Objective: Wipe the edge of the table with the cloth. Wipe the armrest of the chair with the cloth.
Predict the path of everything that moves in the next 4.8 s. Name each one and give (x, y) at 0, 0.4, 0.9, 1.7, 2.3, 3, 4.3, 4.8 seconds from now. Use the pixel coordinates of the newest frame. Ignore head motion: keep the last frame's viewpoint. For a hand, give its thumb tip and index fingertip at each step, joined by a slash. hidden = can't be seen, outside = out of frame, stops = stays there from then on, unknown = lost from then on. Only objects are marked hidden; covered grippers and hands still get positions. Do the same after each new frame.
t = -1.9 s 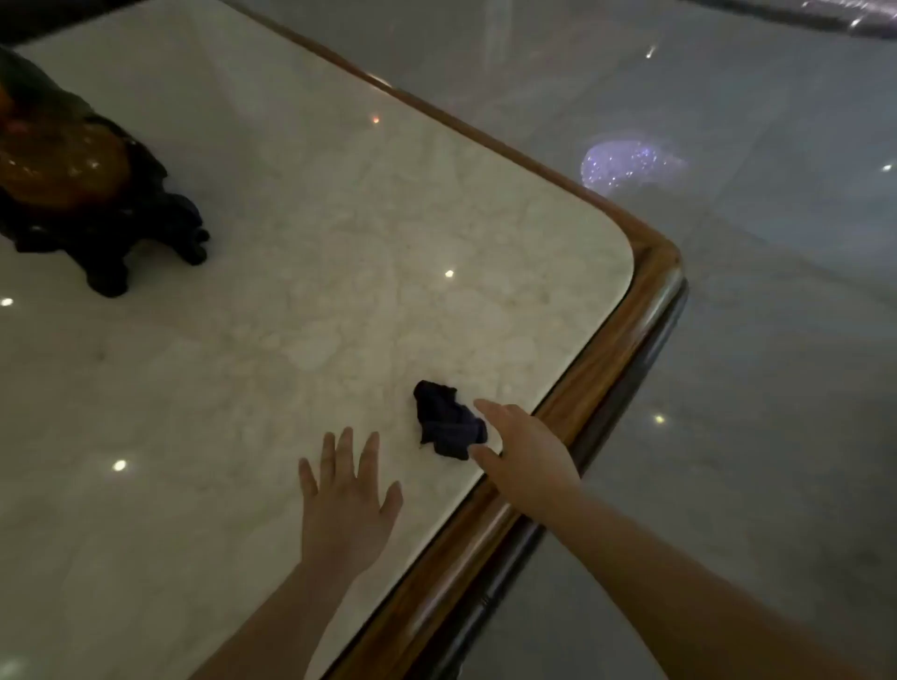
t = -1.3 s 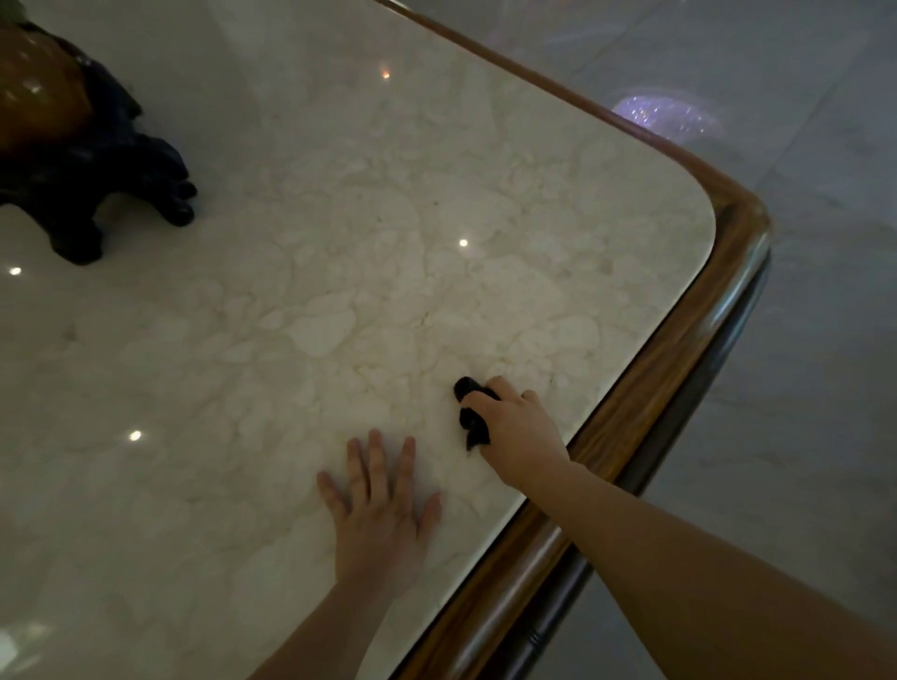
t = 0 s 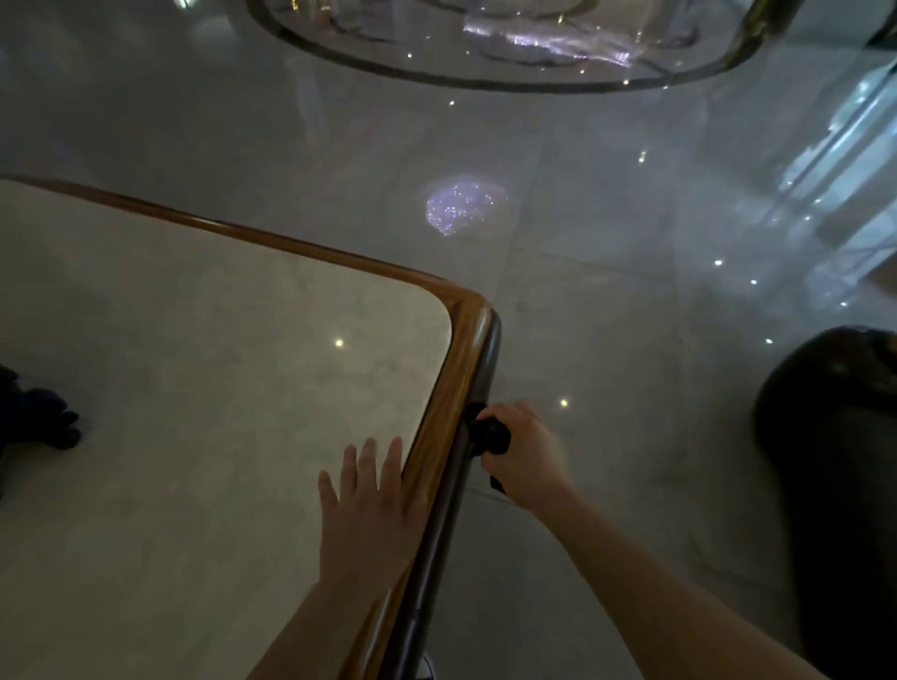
small dark cloth: (488, 437) (626, 481) outside outside hidden hidden outside outside
left hand: (422, 492)/(395, 445) (535, 508)/(513, 434) (826, 619)/(790, 507) outside outside outside outside outside
right hand: (489, 455)/(474, 429) (617, 503)/(611, 468) outside outside outside outside outside outside

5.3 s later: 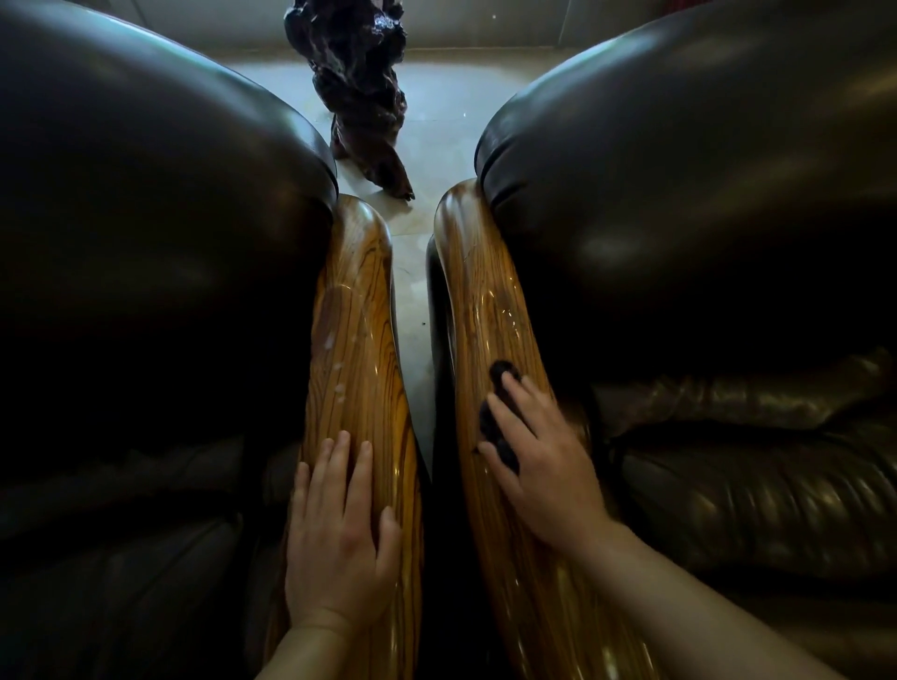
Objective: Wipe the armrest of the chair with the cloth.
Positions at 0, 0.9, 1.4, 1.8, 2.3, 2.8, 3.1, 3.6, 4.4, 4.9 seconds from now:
small dark cloth: (499, 415) (481, 293) (475, 277) (463, 267) (467, 321) (495, 378) (498, 474) (512, 417) (353, 447) (352, 396)
left hand: (389, 508)/(366, 446) (387, 512)/(368, 447) (390, 511)/(370, 450) (391, 515)/(370, 446) (388, 512)/(368, 451) (388, 509)/(367, 447) (388, 507)/(366, 446) (390, 506)/(369, 447) (353, 540)/(335, 476) (359, 549)/(349, 483)
right hand: (484, 440)/(491, 390) (457, 306)/(477, 275) (458, 291)/(476, 258) (456, 277)/(464, 252) (466, 335)/(462, 308) (494, 395)/(495, 354) (496, 510)/(489, 454) (499, 441)/(509, 399) (350, 481)/(342, 441) (353, 417)/(345, 380)

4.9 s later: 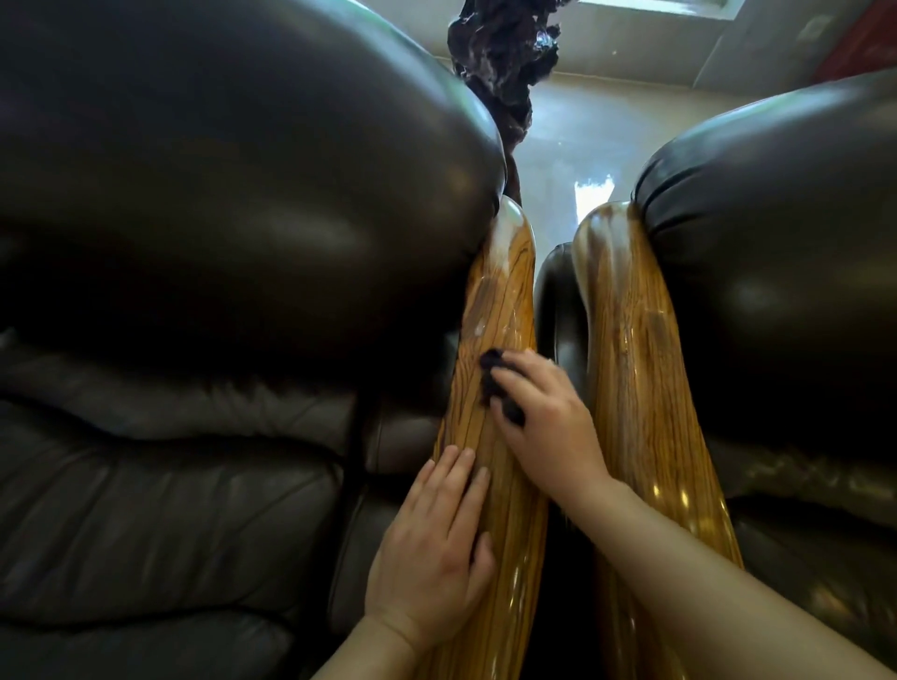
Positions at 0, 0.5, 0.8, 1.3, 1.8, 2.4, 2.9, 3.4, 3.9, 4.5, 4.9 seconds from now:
small dark cloth: (500, 384) (497, 393) (485, 330) (457, 360) (463, 359) (481, 338) (478, 329) (473, 365) (517, 408) (628, 545) (658, 366)
right hand: (498, 404)/(496, 367) (496, 414)/(493, 379) (480, 351)/(483, 316) (451, 364)/(459, 344) (439, 357)/(443, 321) (472, 353)/(464, 322) (452, 369)/(451, 334) (467, 401)/(458, 369) (499, 437)/(499, 395) (626, 595)/(612, 543) (637, 383)/(636, 351)

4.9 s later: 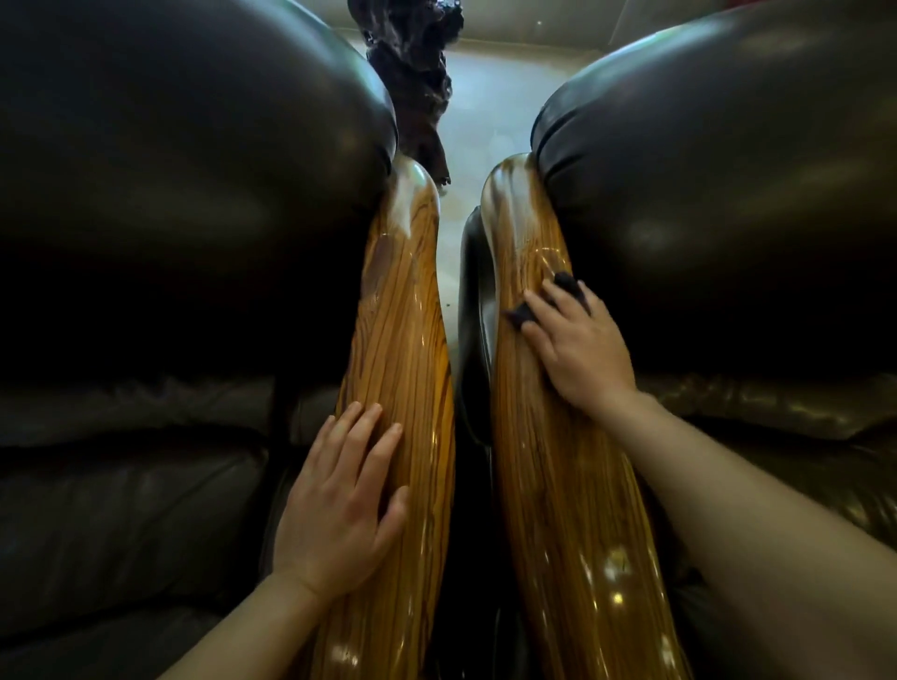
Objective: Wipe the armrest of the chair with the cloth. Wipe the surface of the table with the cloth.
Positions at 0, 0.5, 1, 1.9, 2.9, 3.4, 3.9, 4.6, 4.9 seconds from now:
small dark cloth: (549, 300) (529, 298) (526, 296) (433, 469) outside hidden hidden hidden hidden
left hand: (405, 486)/(393, 425) (406, 488)/(395, 426) (402, 481)/(395, 425) (348, 589)/(326, 504) outside unknown
right hand: (530, 317)/(532, 290) (515, 327)/(505, 306) (506, 324)/(499, 312) (436, 483)/(430, 458) outside unknown

